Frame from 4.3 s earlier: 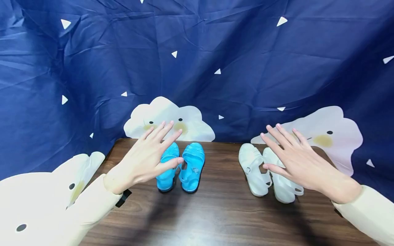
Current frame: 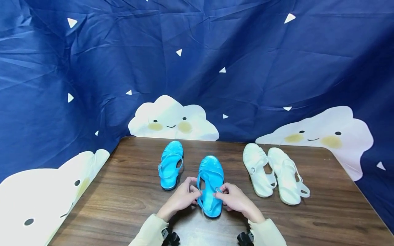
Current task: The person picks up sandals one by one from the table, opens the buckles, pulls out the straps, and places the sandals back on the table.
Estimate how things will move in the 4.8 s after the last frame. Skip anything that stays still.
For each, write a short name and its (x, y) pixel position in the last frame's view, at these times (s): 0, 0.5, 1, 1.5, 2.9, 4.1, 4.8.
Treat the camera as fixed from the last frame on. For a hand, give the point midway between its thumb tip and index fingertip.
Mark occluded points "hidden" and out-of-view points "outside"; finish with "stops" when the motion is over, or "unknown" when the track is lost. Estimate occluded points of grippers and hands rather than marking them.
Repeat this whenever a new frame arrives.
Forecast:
blue plastic sandal: (211, 185) (213, 193) (211, 200) stops
left hand: (205, 186) (206, 190) (210, 192) (210, 190) (222, 217) stops
right hand: (221, 194) (223, 202) (223, 209) (223, 211) (223, 211) (224, 210) (224, 213)

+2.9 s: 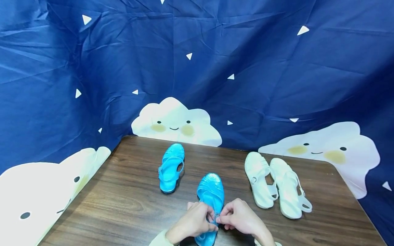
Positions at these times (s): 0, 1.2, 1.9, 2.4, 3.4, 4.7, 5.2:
left hand: (220, 226) (221, 225) (221, 224) (221, 225) (222, 225) (221, 211) (221, 210)

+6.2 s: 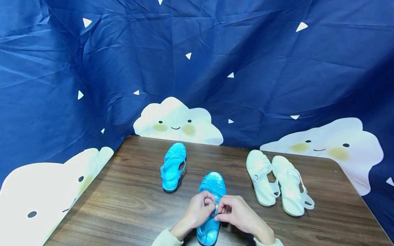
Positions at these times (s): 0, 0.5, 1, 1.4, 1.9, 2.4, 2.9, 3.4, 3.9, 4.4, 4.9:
left hand: (219, 203) (218, 202) (220, 202) (220, 202) (220, 201) (219, 201) (218, 201) (214, 195) (214, 194) (215, 200) (215, 209)

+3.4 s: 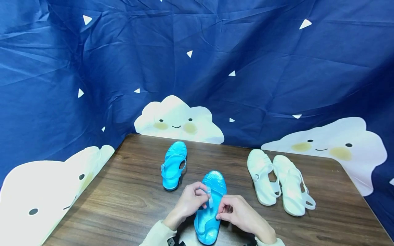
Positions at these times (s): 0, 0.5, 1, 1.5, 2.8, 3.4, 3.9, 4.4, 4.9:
left hand: (215, 195) (215, 193) (215, 199) (215, 208) (209, 190) (208, 192) (211, 197) (209, 194) (209, 194)
right hand: (221, 215) (221, 214) (222, 214) (223, 212) (223, 205) (228, 203) (223, 209) (221, 211) (220, 206)

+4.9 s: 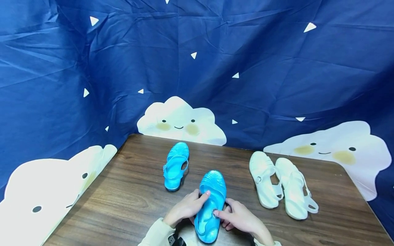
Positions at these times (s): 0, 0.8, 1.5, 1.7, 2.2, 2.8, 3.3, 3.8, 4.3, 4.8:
blue plastic sandal: (211, 206) (209, 194) (209, 186) (209, 184) (208, 178) (209, 172) stops
left hand: (211, 196) (208, 187) (206, 186) (205, 186) (205, 182) (206, 175) (207, 174) (175, 160) (167, 167) (172, 166)
right hand: (222, 207) (222, 200) (221, 198) (220, 199) (218, 196) (217, 188) (217, 183) (200, 174) (187, 177) (184, 176)

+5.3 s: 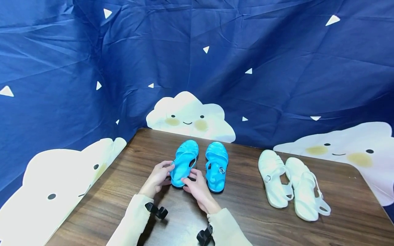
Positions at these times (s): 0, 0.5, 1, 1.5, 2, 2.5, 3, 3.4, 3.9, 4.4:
blue plastic sandal: (184, 163) (185, 159) (198, 157) (213, 158) (227, 163) (242, 176) (246, 191) (243, 205) (241, 216) (240, 216)
left hand: (179, 164) (178, 164) (190, 166) (203, 170) (218, 177) (231, 192) (237, 204) (236, 214) (235, 222) (235, 224)
right hand: (191, 173) (191, 171) (202, 170) (215, 173) (231, 179) (246, 191) (252, 210) (250, 223) (251, 232) (250, 228)

